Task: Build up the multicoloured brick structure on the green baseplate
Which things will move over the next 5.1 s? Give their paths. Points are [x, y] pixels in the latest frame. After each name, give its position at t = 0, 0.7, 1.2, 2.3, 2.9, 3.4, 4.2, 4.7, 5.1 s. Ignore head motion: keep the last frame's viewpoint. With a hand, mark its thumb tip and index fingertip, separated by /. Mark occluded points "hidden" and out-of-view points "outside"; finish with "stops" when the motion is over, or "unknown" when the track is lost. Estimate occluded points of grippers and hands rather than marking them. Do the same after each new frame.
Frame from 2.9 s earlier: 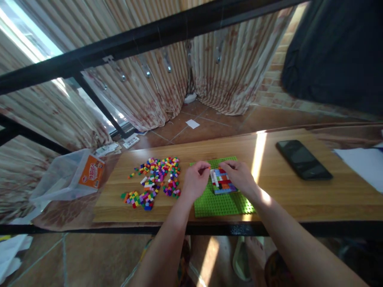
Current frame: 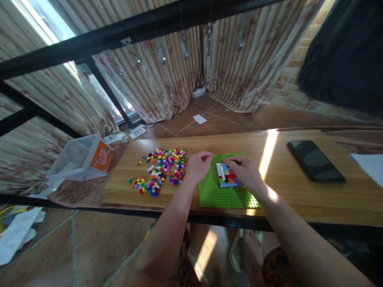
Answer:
left hand: [210, 159]/[215, 159] [184, 166]/[186, 164] [215, 165]/[216, 156] [219, 160]/[225, 152] [220, 160]/[223, 153] [222, 161]/[224, 157] [212, 158]/[218, 156] [216, 162]/[220, 162] [219, 162]/[223, 164]
right hand: [227, 162]/[224, 162] [226, 161]/[224, 163] [216, 163]/[212, 161] [236, 153]/[232, 151] [235, 155]/[230, 153] [234, 155]/[231, 153] [224, 161]/[218, 159] [222, 162]/[218, 160] [229, 161]/[223, 159]

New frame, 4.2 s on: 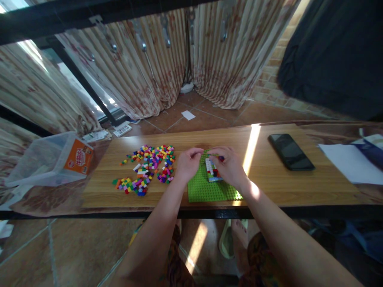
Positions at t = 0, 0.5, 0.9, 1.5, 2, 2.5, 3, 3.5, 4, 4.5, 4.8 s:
small blue brick: hidden hidden hidden hidden hidden hidden hidden [169, 161] [198, 157] [204, 160] [206, 160]
left hand: [200, 154]/[205, 152] [204, 157]/[208, 158] [207, 157]/[211, 159] [209, 155]/[211, 158] [211, 157]/[213, 159] [204, 152]/[208, 156] [163, 162]/[171, 160] [168, 163]/[172, 161] [197, 158]/[199, 157] [205, 161]/[209, 158] [206, 162]/[209, 158]

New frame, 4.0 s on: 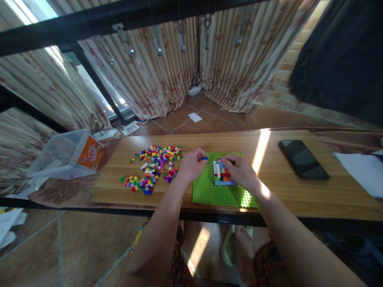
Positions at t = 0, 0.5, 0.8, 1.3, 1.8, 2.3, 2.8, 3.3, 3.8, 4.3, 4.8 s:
small blue brick: [205, 159] [211, 162] [212, 162] [213, 162] [215, 162] hidden hidden hidden hidden [215, 163] [215, 163]
left hand: [204, 160]/[206, 159] [212, 164]/[216, 161] [213, 165]/[216, 161] [212, 162]/[216, 161] [213, 158]/[216, 163] [216, 158]/[218, 162] [215, 162]/[219, 163] [215, 162]/[218, 161] [215, 162]/[219, 161] [185, 157]/[184, 158] [190, 158]/[190, 158]

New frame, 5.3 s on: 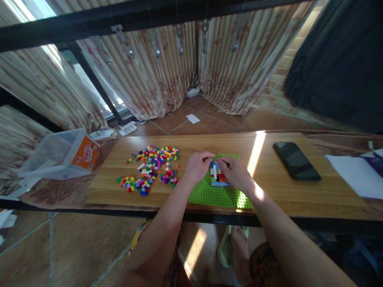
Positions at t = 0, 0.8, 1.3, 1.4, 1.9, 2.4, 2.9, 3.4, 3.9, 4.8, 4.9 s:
left hand: [211, 159]/[217, 158] [216, 162]/[220, 159] [216, 164]/[219, 160] [216, 164]/[219, 160] [215, 161]/[217, 157] [214, 161]/[217, 158] [202, 157]/[204, 155] [204, 169]/[213, 169] [172, 161]/[179, 158] [165, 158]/[169, 156] [165, 159]/[168, 158]
right hand: [219, 160]/[215, 165] [219, 160]/[215, 165] [219, 160]/[215, 166] [219, 160]/[215, 165] [220, 161]/[215, 166] [219, 160]/[214, 164] [240, 155]/[236, 163] [229, 158]/[229, 173] [228, 159]/[228, 168] [226, 160]/[226, 164] [226, 160]/[226, 164]

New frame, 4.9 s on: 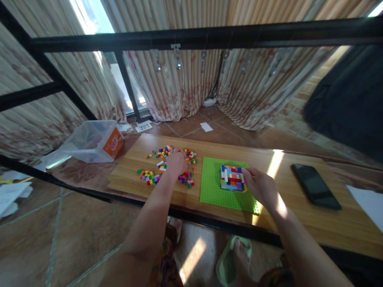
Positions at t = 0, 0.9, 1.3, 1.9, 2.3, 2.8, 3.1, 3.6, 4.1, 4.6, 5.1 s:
left hand: [183, 160]/[185, 160] [219, 171]/[220, 174] [223, 172]/[224, 174] [224, 172]/[223, 174] [212, 165]/[212, 168] [184, 167]/[191, 167] [193, 170]/[194, 170] [219, 176]/[222, 179] [231, 185]/[232, 187] stops
right hand: [243, 170]/[242, 175] [244, 172]/[241, 173] [244, 173]/[241, 174] [244, 173]/[240, 175] [247, 173]/[243, 175] stops

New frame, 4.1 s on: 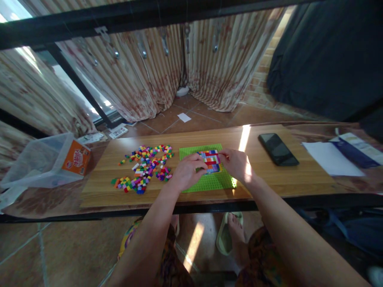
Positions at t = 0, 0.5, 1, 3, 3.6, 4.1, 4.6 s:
left hand: [207, 171]/[208, 172] [209, 171]/[209, 171] [208, 170]/[208, 170] [191, 165]/[194, 154] [175, 161]/[176, 156] [175, 161]/[176, 159] [175, 161]/[177, 160]

